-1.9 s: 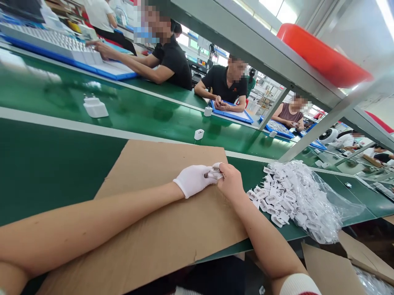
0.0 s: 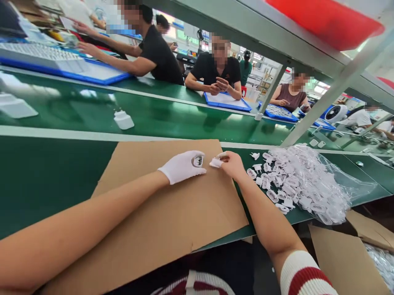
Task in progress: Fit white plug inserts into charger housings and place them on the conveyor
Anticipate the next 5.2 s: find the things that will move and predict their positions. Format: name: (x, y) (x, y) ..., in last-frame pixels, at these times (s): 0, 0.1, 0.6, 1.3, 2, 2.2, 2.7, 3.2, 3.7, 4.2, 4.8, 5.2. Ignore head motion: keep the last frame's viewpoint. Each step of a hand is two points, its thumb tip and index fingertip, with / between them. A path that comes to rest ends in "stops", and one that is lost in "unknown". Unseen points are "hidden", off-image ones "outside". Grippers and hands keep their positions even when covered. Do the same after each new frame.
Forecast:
white charger housing: (198, 161) (196, 165) (190, 164) (187, 163) (179, 163) (179, 162) (186, 151) (132, 133) (70, 111) stops
white plug insert: (215, 163) (211, 159) (206, 162) (202, 165) (178, 162) (184, 161) (190, 148) (135, 128) (73, 106) stops
white plug insert: hidden hidden hidden hidden hidden hidden hidden (228, 158) (208, 164) (202, 162) (207, 161) (214, 158)
left hand: (203, 170)/(203, 157) (205, 173)/(204, 159) (205, 171)/(202, 165) (205, 169)/(203, 165) (206, 170)/(203, 166) (207, 168)/(205, 166) (201, 156)/(195, 158) unknown
right hand: (211, 163)/(216, 158) (211, 158)/(217, 156) (214, 162)/(215, 160) (211, 168)/(211, 166) (202, 162)/(198, 157) (207, 166)/(199, 162) (216, 161)/(215, 151) (231, 160)/(226, 155) (207, 167)/(203, 164) (198, 163)/(202, 165) (204, 162)/(206, 158) (212, 158)/(210, 156)

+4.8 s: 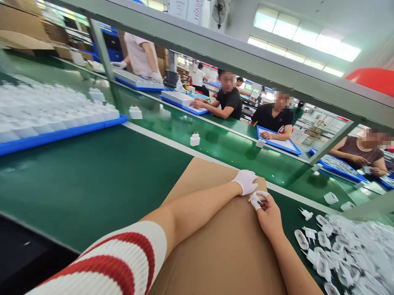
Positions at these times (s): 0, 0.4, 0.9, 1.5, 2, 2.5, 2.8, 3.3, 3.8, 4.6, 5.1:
white charger housing: (331, 197) (331, 197) (331, 197) (331, 197) (331, 197) (331, 197) (331, 197) (312, 188) (318, 204) (256, 201) (259, 204)
white plug insert: (255, 200) (285, 203) (282, 214) (280, 214) (279, 214) (286, 220) (295, 226) (286, 219) (307, 221) (263, 203) (265, 205)
left hand: (257, 185)/(256, 180) (255, 184)/(255, 179) (254, 184)/(254, 178) (254, 184)/(254, 178) (256, 176)/(249, 182) (253, 175)/(246, 180) (259, 171)/(257, 167) (283, 181)/(279, 175) (263, 182)/(258, 181) (256, 206)/(251, 203) (255, 207)/(252, 202)
right hand: (253, 200)/(253, 195) (263, 200)/(260, 197) (257, 212)/(256, 207) (257, 213)/(256, 207) (258, 213)/(255, 206) (256, 213)/(254, 205) (256, 213)/(255, 205) (256, 213)/(255, 205) (264, 207)/(262, 201) (259, 203)/(254, 199) (261, 207)/(254, 203)

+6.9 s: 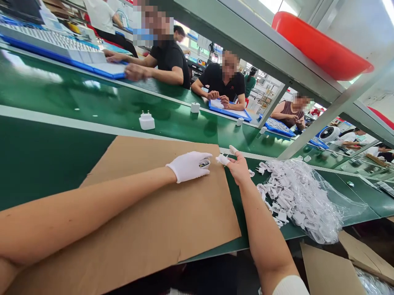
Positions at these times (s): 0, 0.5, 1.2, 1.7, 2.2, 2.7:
white charger housing: (204, 163) (210, 168) (212, 169) (209, 168) (208, 165) (183, 131)
white plug insert: (222, 160) (212, 158) (209, 160) (202, 163) (209, 161) (183, 126)
left hand: (208, 171)/(210, 158) (203, 173)/(210, 155) (210, 176)/(210, 170) (211, 173)/(208, 171) (210, 168)/(205, 168) (186, 131)/(183, 131)
right hand: (219, 157)/(225, 147) (216, 160)/(217, 155) (212, 161)/(215, 157) (216, 171)/(207, 165) (214, 166)/(214, 155) (243, 172)/(240, 167)

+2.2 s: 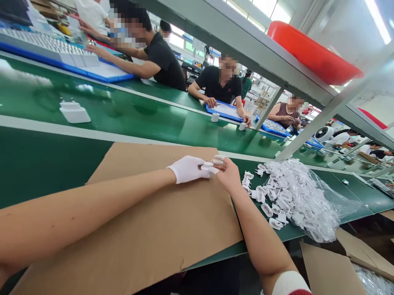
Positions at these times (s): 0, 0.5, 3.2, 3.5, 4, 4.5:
white charger housing: (207, 167) (183, 134) (157, 128) stops
white plug insert: (210, 165) (182, 129) (156, 123) stops
white plug insert: hidden hidden (226, 166) (216, 168) (212, 169) (215, 168)
left hand: (210, 171)/(205, 171) (185, 134)/(181, 135) (196, 132)/(195, 130) (192, 138)/(189, 144) stops
right hand: (214, 169)/(214, 158) (242, 174)/(240, 168) (223, 170)/(223, 168) (218, 171)/(215, 166) (218, 172)/(213, 171) (218, 170)/(215, 174)

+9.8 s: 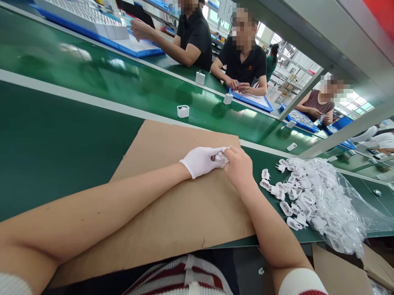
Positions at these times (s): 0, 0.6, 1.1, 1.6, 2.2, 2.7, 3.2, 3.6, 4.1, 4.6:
white charger housing: (219, 157) (223, 163) (211, 115) (198, 114) stops
white plug insert: (223, 157) (228, 160) (212, 109) (198, 106) stops
white charger housing: (183, 111) (183, 111) (183, 111) (149, 96) (227, 158) stops
white plug insert: hidden hidden hidden (252, 160) (239, 159) (238, 162) (234, 153) (234, 152) (230, 156) (229, 156)
left hand: (224, 163)/(224, 158) (224, 161)/(219, 159) (208, 121)/(202, 116) (160, 95)/(149, 98) (228, 161)/(226, 157) (225, 162)/(230, 143) (230, 161)/(227, 158) (230, 162)/(226, 159) (230, 162)/(224, 160) (227, 161)/(225, 160)
right hand: (232, 162)/(223, 159) (229, 161)/(225, 149) (263, 174)/(258, 169) (253, 165)/(249, 158) (236, 162)/(239, 150) (238, 162)/(235, 159) (233, 153)/(235, 147) (237, 154)/(231, 148) (235, 161)/(227, 155) (234, 163)/(227, 159)

